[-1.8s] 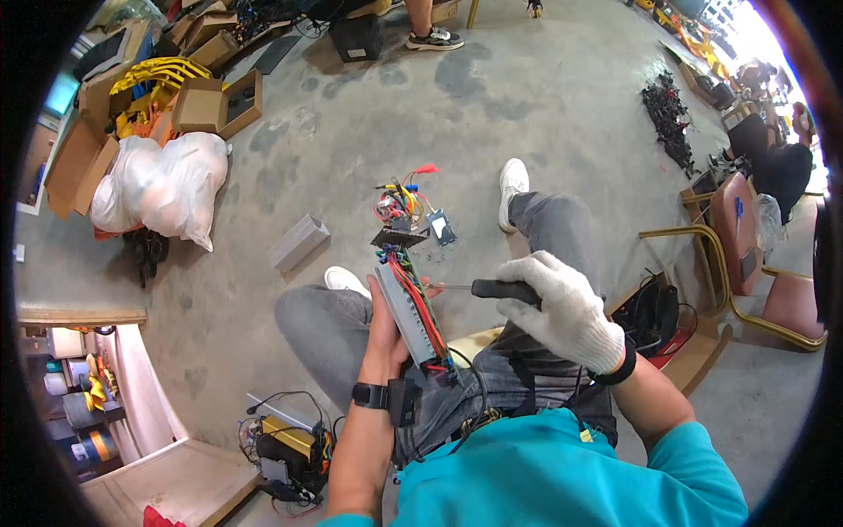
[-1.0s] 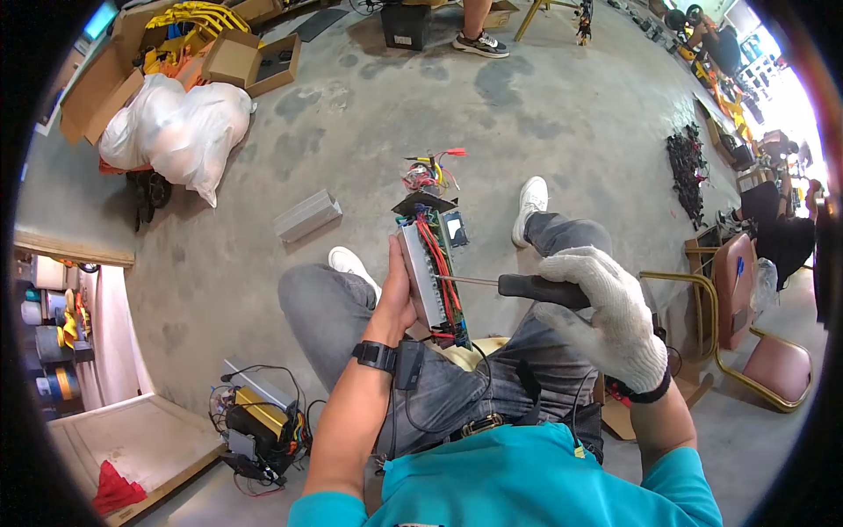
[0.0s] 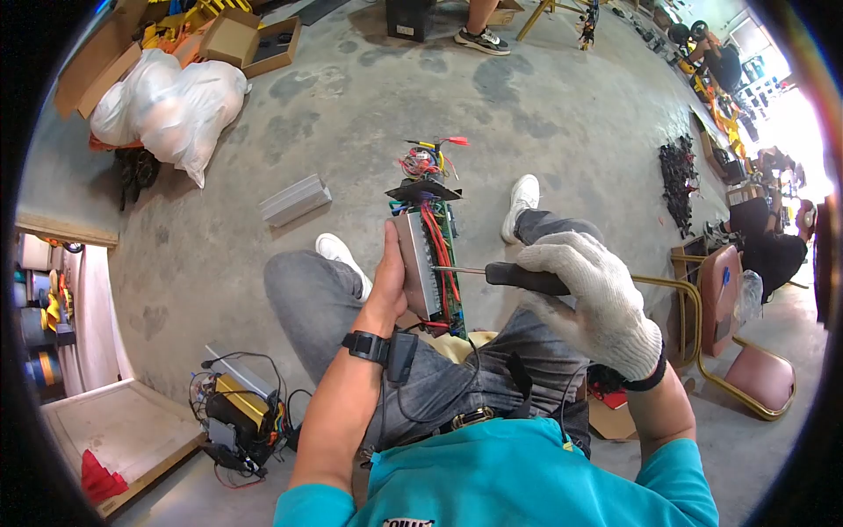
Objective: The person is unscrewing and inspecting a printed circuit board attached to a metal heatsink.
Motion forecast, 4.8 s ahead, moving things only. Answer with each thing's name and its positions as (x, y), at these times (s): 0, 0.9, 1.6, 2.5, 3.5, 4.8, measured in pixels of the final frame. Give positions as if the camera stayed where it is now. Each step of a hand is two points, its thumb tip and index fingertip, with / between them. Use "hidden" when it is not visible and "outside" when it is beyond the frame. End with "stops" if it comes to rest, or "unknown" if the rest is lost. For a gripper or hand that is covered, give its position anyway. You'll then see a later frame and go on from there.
screwdriver with black and red handle: (502, 274) (493, 272) (483, 267) stops
right hand: (530, 298)/(528, 261) (525, 298)/(516, 260) (522, 286)/(515, 217) (523, 287)/(521, 224) (523, 286)/(522, 222) (511, 286)/(510, 228)

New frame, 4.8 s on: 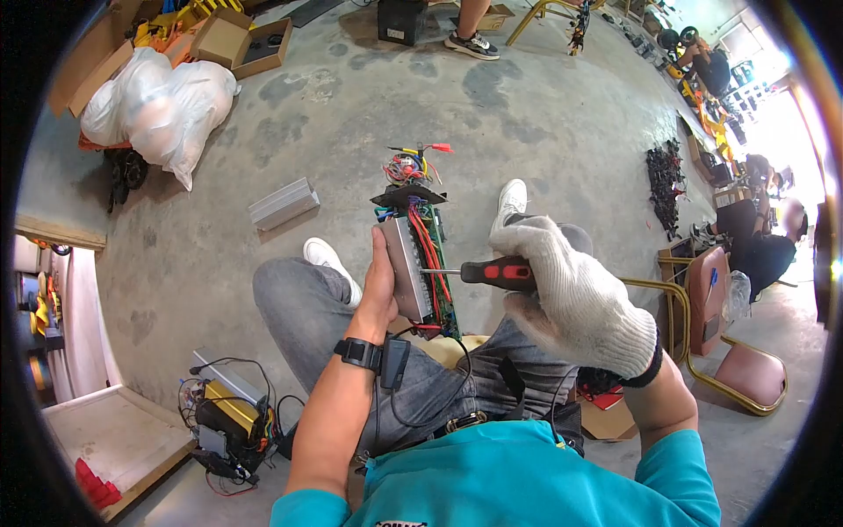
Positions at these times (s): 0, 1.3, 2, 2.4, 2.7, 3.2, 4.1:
green circuit board with metal heatsink and wires: (415, 260) (414, 259) (414, 260) (405, 257) (367, 253) (357, 256) (357, 248)
screwdriver with black and red handle: (479, 273) (480, 269) (480, 273) (519, 227) (510, 211) (454, 251) (440, 248)
left hand: (370, 227)/(416, 232) (369, 227)/(415, 232) (369, 227)/(412, 232) (361, 228)/(405, 231) (329, 235)/(378, 238) (339, 240)/(372, 236) (346, 236)/(373, 228)
right hand: (507, 290)/(507, 234) (500, 298)/(501, 229) (502, 295)/(498, 248) (554, 230)/(559, 207) (523, 207)/(524, 220) (451, 249)/(458, 265) (438, 247)/(447, 260)

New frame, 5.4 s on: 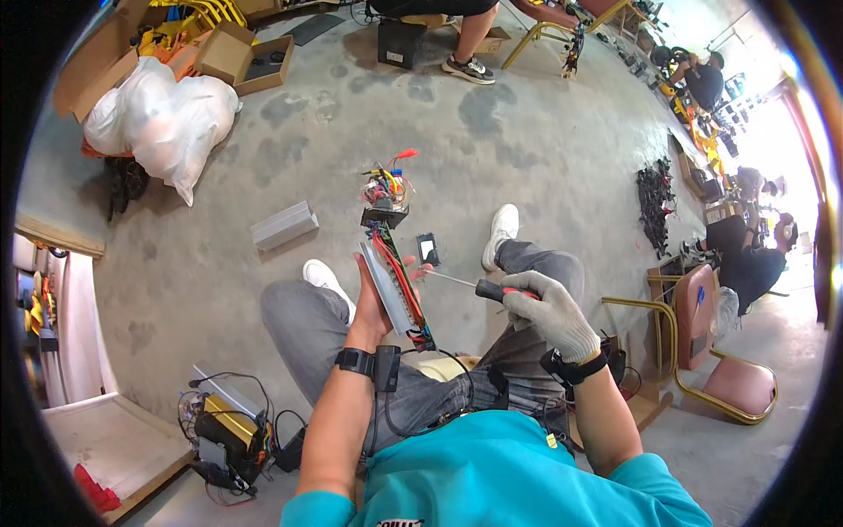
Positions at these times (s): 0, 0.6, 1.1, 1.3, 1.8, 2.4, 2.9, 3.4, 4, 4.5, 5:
screwdriver with black and red handle: (485, 289) (480, 287) (477, 284) (476, 284) (477, 279) (492, 294) (467, 289) (466, 288) (453, 293) stops
left hand: (348, 254)/(410, 257) (356, 255)/(414, 261) (353, 253)/(413, 262) (353, 253)/(413, 263) (353, 252)/(412, 259) (360, 246)/(406, 255) stops
right hand: (507, 298)/(503, 290) (502, 300)/(500, 287) (498, 303)/(501, 280) (499, 303)/(500, 277) (497, 298)/(501, 272) (526, 316)/(525, 280) (497, 312)/(488, 280) (494, 311)/(485, 278) (484, 316)/(461, 289) (487, 303)/(480, 254) (482, 316)/(467, 270)

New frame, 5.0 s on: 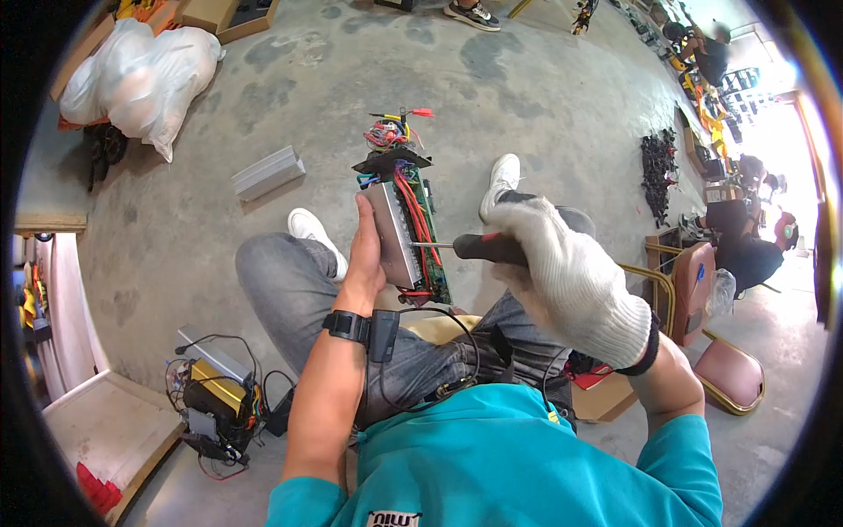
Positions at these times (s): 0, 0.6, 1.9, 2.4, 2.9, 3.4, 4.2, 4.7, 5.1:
right hand: (500, 281)/(488, 225) (501, 279)/(499, 216) (513, 255)/(517, 192) (505, 274)/(499, 214) (517, 257)/(520, 194) (515, 267)/(510, 206) (505, 268)/(499, 210) (512, 257)/(514, 199) (508, 264)/(511, 201)

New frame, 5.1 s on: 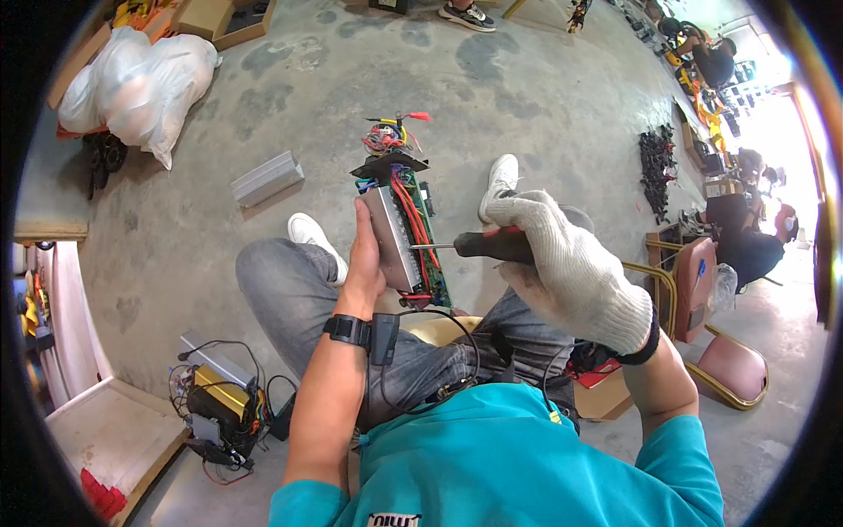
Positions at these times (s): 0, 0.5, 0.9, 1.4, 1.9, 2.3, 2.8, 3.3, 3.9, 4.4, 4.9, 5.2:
green circuit board with metal heatsink and wires: (400, 232) (402, 233) (403, 233) (401, 232) (403, 231) (402, 233) (403, 232) (403, 233) (402, 232) (404, 235) (383, 228) (359, 233)
screwdriver with black and red handle: (472, 244) (473, 246) (474, 246) (475, 246) (475, 245) (473, 243) (474, 245) (478, 239) (478, 242) (473, 247) (502, 213) (502, 190)
left hand: (356, 199)/(404, 201) (356, 198)/(402, 201) (356, 199)/(404, 202) (356, 199)/(404, 203) (355, 200)/(404, 200) (356, 200)/(405, 201) (356, 200)/(404, 200) (357, 199)/(403, 199) (355, 200)/(401, 202) (357, 199)/(404, 202) (337, 201)/(378, 201) (312, 212)/(361, 208)
right hand: (506, 264)/(507, 202) (508, 264)/(509, 201) (506, 268)/(503, 207) (509, 266)/(507, 206) (504, 266)/(500, 212) (503, 269)/(499, 213) (504, 258)/(505, 200) (514, 248)/(516, 204) (515, 263)/(505, 213) (501, 270)/(498, 234) (544, 233)/(544, 196) (524, 202)/(528, 191)

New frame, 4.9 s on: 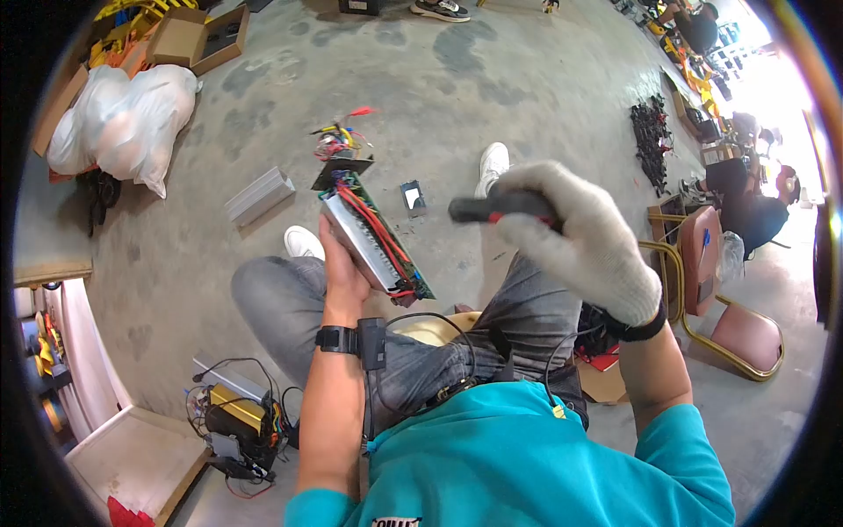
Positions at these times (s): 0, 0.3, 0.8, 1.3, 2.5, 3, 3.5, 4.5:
green circuit board with metal heatsink and wires: (366, 235) (345, 241) (345, 245) (343, 242) (360, 240) stops
screwdriver with black and red handle: (468, 209) (478, 182) (431, 201) (412, 204) (458, 224) (457, 232) stops
left hand: (317, 214)/(358, 208) (296, 227)/(345, 216) (320, 225)/(360, 217) (325, 228)/(361, 219) (319, 221)/(379, 213) stops
right hand: (516, 225)/(512, 186) (502, 192)/(507, 180) (431, 201)/(440, 202) (413, 202)/(421, 204) (485, 237)/(480, 220) (484, 249)/(480, 225) (484, 250)/(480, 228) (485, 251)/(486, 228)

